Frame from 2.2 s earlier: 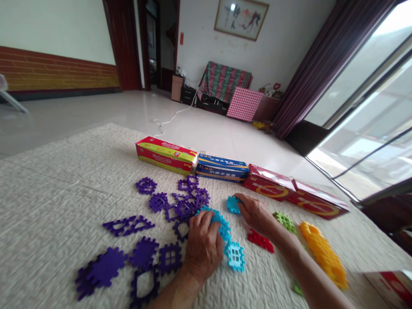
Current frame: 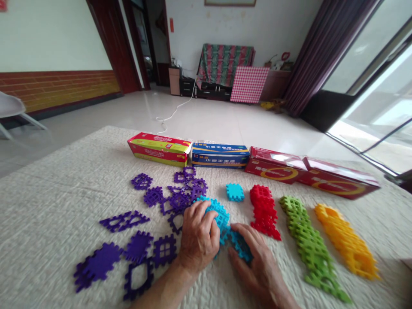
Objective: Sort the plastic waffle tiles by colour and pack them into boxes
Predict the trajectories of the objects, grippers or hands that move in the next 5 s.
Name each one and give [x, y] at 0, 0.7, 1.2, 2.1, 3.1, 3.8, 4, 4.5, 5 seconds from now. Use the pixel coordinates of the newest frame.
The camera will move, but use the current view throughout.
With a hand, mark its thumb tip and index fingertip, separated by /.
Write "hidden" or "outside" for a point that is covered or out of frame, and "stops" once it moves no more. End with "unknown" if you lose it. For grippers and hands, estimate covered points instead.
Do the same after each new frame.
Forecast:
light blue window tile: [241, 245] [241, 249] [239, 251] [235, 189] stops
light blue window tile: hidden hidden hidden hidden [221, 223] [232, 210] [233, 211] [232, 208] [233, 222]
left hand: [211, 219]/[218, 217] [211, 220]/[219, 216] [211, 219]/[218, 216] [210, 219]/[219, 216] [208, 218]/[216, 209] [211, 218]/[215, 203] [215, 221]/[218, 209] stops
right hand: [234, 249]/[231, 228] [236, 256]/[235, 232] [252, 269]/[236, 242] [240, 220]/[235, 202] [226, 238]/[217, 216] [231, 218]/[230, 214] [228, 221]/[229, 217] [240, 214]/[236, 202] [238, 229]/[229, 209]

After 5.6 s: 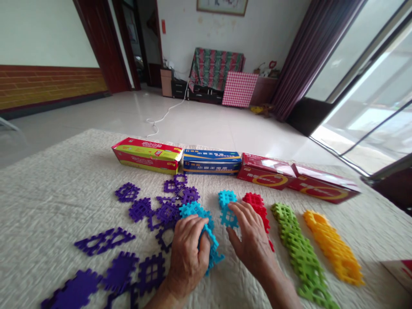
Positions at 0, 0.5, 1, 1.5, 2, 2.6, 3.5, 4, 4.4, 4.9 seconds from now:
light blue window tile: [230, 217] [225, 214] [225, 214] [225, 214] [225, 214] [222, 209] [225, 210] [225, 210] [225, 210] hidden
light blue round-hole tile: [211, 236] [212, 236] [218, 235] [225, 255] [228, 254] [224, 258] [229, 250] [230, 254] [229, 224] [228, 215]
right hand: [234, 228]/[228, 208] [238, 227]/[231, 214] [228, 230]/[222, 223] [241, 271]/[231, 261] [236, 269]/[224, 244] [218, 209]/[229, 191] [232, 256]/[230, 243] [229, 262]/[229, 242] [229, 232]/[225, 215] [234, 235]/[232, 220]

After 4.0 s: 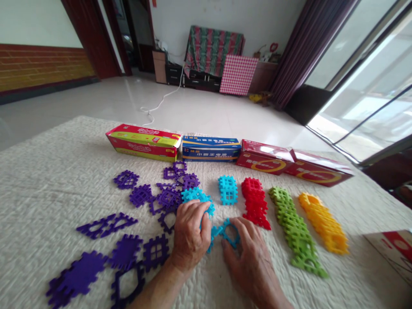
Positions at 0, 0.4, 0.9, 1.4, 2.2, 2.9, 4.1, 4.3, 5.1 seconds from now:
light blue round-hole tile: [230, 233] [229, 207] [229, 199] stops
light blue square frame tile: hidden hidden hidden hidden [209, 235] [226, 214] [225, 221] [225, 221] [223, 224]
left hand: [205, 214]/[211, 205] [204, 214]/[211, 205] [204, 213]/[211, 204] [201, 211]/[208, 202] [190, 202]/[196, 197] [200, 213]/[208, 204] [206, 222]/[214, 216] [208, 221]/[216, 216] [208, 220]/[219, 215]
right hand: [229, 240]/[230, 223] [230, 214]/[226, 198] [235, 216]/[233, 202] [228, 230]/[226, 229] [205, 246]/[205, 227] [236, 215]/[237, 214] [229, 221]/[231, 221] [231, 218]/[233, 217] [228, 221]/[227, 214]

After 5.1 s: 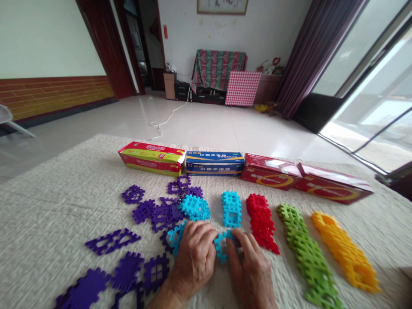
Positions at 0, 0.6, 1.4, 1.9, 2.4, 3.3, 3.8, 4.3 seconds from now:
light blue square frame tile: [225, 245] [233, 235] [236, 221] [236, 221] [236, 221] [236, 221] hidden hidden
light blue window tile: hidden hidden hidden hidden hidden [222, 243] [234, 233] [235, 227]
light blue triangular tile: hidden hidden hidden [208, 248] [207, 264] stops
left hand: [209, 240]/[221, 234] [210, 239]/[219, 237] [203, 234]/[214, 225] [198, 229]/[208, 216] [197, 211]/[198, 195] [204, 241]/[209, 229] stops
right hand: [230, 242]/[230, 234] [239, 232]/[243, 227] [224, 247]/[220, 239] [219, 251]/[210, 241] [225, 247]/[217, 239] [223, 253]/[224, 236] [236, 245]/[234, 229] [240, 247]/[236, 232]

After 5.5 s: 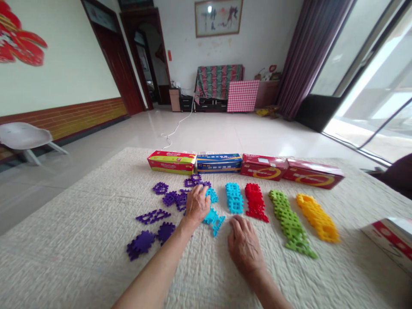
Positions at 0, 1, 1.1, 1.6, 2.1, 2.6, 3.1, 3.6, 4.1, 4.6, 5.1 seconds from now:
bunch of light blue tiles: [210, 197] [211, 211] [211, 211] [211, 211] [216, 212] [218, 215] [214, 215] [214, 215] [214, 215] [217, 216] [218, 225]
left hand: [208, 196]/[210, 188] [201, 237]/[208, 238] [199, 225]/[206, 221] [187, 214]/[193, 204] [209, 221]/[210, 209] [211, 199]/[215, 194] [195, 205]/[200, 200] [196, 211]/[205, 204] [191, 211]/[198, 205] [209, 203]/[213, 196] [214, 210]/[217, 202]

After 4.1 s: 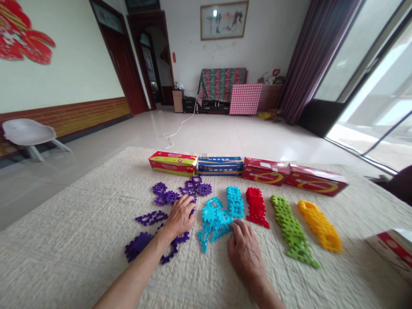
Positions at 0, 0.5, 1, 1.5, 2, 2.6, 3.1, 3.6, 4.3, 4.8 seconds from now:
bunch of light blue tiles: [214, 219] [217, 220] [218, 229] [214, 230] [210, 227] [199, 215] stops
light blue solid square tile: hidden hidden hidden hidden hidden hidden hidden [207, 220] [234, 216] [236, 209]
left hand: [191, 213]/[198, 208] [209, 206]/[213, 198] [214, 213]/[217, 205] [217, 210]/[221, 206] [217, 210]/[221, 206] [205, 197]/[210, 194] [199, 193]/[201, 190] stops
right hand: [235, 235]/[229, 226] [235, 236]/[228, 226] [238, 237]/[231, 222] [231, 235]/[228, 226] [244, 217]/[237, 210] [231, 222]/[225, 216] [212, 227]/[205, 215] [214, 225]/[205, 216] [240, 224]/[234, 210] [223, 220]/[206, 212]

